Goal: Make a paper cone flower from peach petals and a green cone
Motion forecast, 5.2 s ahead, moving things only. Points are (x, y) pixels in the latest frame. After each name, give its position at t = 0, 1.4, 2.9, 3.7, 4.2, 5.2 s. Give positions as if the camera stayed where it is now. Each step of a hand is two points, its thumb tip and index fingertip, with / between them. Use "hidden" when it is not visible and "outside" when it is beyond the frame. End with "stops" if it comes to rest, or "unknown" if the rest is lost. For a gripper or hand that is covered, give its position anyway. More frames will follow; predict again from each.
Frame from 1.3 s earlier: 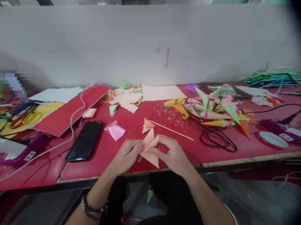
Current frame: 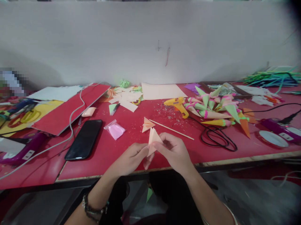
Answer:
folded peach paper petal: (153, 141) (152, 140) (151, 135) (150, 138) (152, 135) (153, 139)
left hand: (153, 146)/(150, 163) (152, 147)/(150, 158) (150, 141)/(149, 156) (149, 147)/(146, 166) (148, 145)/(144, 150) (150, 143)/(151, 135)
right hand: (154, 142)/(158, 149) (153, 142)/(154, 155) (159, 138)/(156, 147) (159, 140)/(159, 150) (154, 142)/(152, 129) (156, 142)/(154, 132)

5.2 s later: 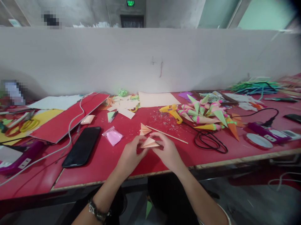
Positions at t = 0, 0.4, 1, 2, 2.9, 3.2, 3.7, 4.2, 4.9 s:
folded peach paper petal: (150, 143) (146, 143) (136, 139) (139, 144) (140, 145) (140, 145) (137, 140) (136, 135) (134, 134)
left hand: (147, 148)/(147, 140) (149, 146)/(149, 146) (141, 140)/(141, 140) (138, 143)/(138, 131) (138, 147)/(140, 143) (139, 146)/(139, 140) (134, 141)/(133, 142) (135, 138)/(133, 141) (132, 135)/(133, 138)
right hand: (152, 146)/(150, 136) (152, 143)/(151, 136) (156, 137)/(153, 135) (148, 124)/(145, 125) (150, 126)/(150, 128) (150, 129)/(149, 129) (151, 130)/(148, 131) (150, 129)/(148, 128) (161, 129)/(162, 131)

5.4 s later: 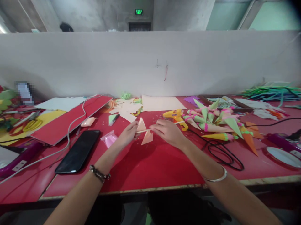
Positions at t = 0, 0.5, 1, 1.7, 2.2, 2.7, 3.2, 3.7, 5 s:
folded peach paper petal: (141, 126) (144, 130) (145, 131) (143, 130) (143, 131) (146, 132) (148, 134) (149, 131) (150, 137)
thin wooden stick: (160, 127) (161, 129) (160, 131) (161, 129) (163, 133) (162, 136) (161, 137) (161, 136) (161, 139)
left hand: (139, 124)/(138, 128) (141, 132)/(140, 138) (142, 136)/(142, 141) (142, 136)/(137, 141) (141, 136)/(137, 141) (140, 138)/(138, 144) (143, 139)/(147, 138) (141, 133)/(139, 144) (143, 139)/(139, 149)
right hand: (152, 130)/(150, 129) (149, 133)/(148, 132) (148, 134)/(149, 137) (146, 135)/(147, 137) (146, 137)/(150, 139) (146, 138)/(151, 140) (147, 140)/(144, 139) (147, 136)/(152, 142) (147, 144)/(140, 144)

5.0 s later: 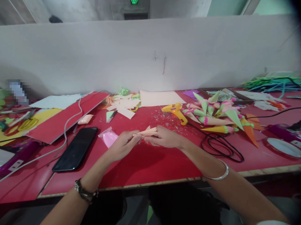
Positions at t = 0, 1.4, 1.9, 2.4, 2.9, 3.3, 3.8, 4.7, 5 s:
folded peach paper petal: (148, 132) (145, 131) (140, 133) (144, 131) (139, 132) (143, 136) (139, 134) (141, 132) (140, 129)
thin wooden stick: (158, 133) (161, 136) (162, 137) (160, 136) (163, 136) (163, 136) (163, 137) (166, 132) (162, 130)
left hand: (140, 135)/(137, 144) (138, 127)/(136, 140) (137, 126)/(135, 140) (137, 128)/(131, 140) (136, 126)/(132, 142) (138, 138)/(136, 143) (137, 128)/(131, 144) (137, 126)/(133, 142) (134, 125)/(134, 140)
right hand: (145, 139)/(137, 140) (141, 135)/(140, 133) (145, 135)/(139, 128) (144, 134)/(135, 136) (146, 133)/(139, 130) (141, 139)/(141, 148) (144, 135)/(142, 132) (145, 133)/(147, 131) (143, 132)/(143, 128)

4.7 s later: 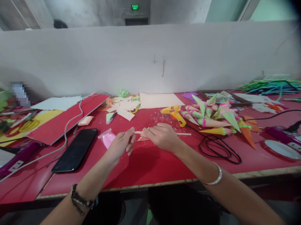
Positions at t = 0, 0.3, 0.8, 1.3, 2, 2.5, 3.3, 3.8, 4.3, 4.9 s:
folded peach paper petal: (139, 133) (138, 130) (126, 127) (133, 126) stops
folded peach paper petal: (142, 139) (142, 139) (142, 139) (140, 135) (140, 133) (140, 134) (142, 130) (141, 131) (144, 130) (143, 132)
thin wooden stick: (164, 134) (160, 131) (158, 130) (157, 130) (154, 137) (152, 137) (152, 135) (152, 136) (158, 135) (157, 135)
left hand: (135, 128)/(132, 143) (133, 126)/(133, 141) (123, 131)/(120, 133) (141, 138)/(136, 147) (140, 140)/(136, 147) (144, 138)/(134, 150) (141, 135)/(138, 150) (140, 134)/(137, 152) (138, 130)/(139, 143) (136, 129)/(139, 142)
right hand: (143, 135)/(146, 132) (141, 133)/(142, 129) (146, 133)/(149, 134) (146, 130)/(148, 134) (142, 139)/(143, 143) (142, 140)/(137, 140) (140, 136)/(138, 139) (141, 138)/(139, 143) (143, 134)/(140, 135) (141, 137)/(135, 133)

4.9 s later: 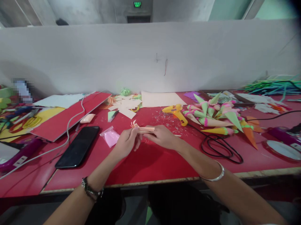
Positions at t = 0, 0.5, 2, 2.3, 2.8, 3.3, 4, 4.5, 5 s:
folded peach paper petal: (146, 130) (147, 129) (142, 132) (146, 132) (146, 133) (145, 131) (140, 133) stops
left hand: (139, 127)/(141, 140) (141, 129)/(142, 139) (139, 124)/(135, 139) (139, 125)/(138, 138) (139, 128)/(133, 141) (140, 132)/(137, 137) (138, 128)/(135, 143) stops
right hand: (144, 135)/(137, 131) (145, 133)/(137, 133) (145, 133)/(140, 129) (143, 133)/(139, 135) (143, 136)/(141, 141) (143, 134)/(142, 140) (144, 135)/(144, 136) (142, 138)/(143, 138) (145, 134)/(146, 136)

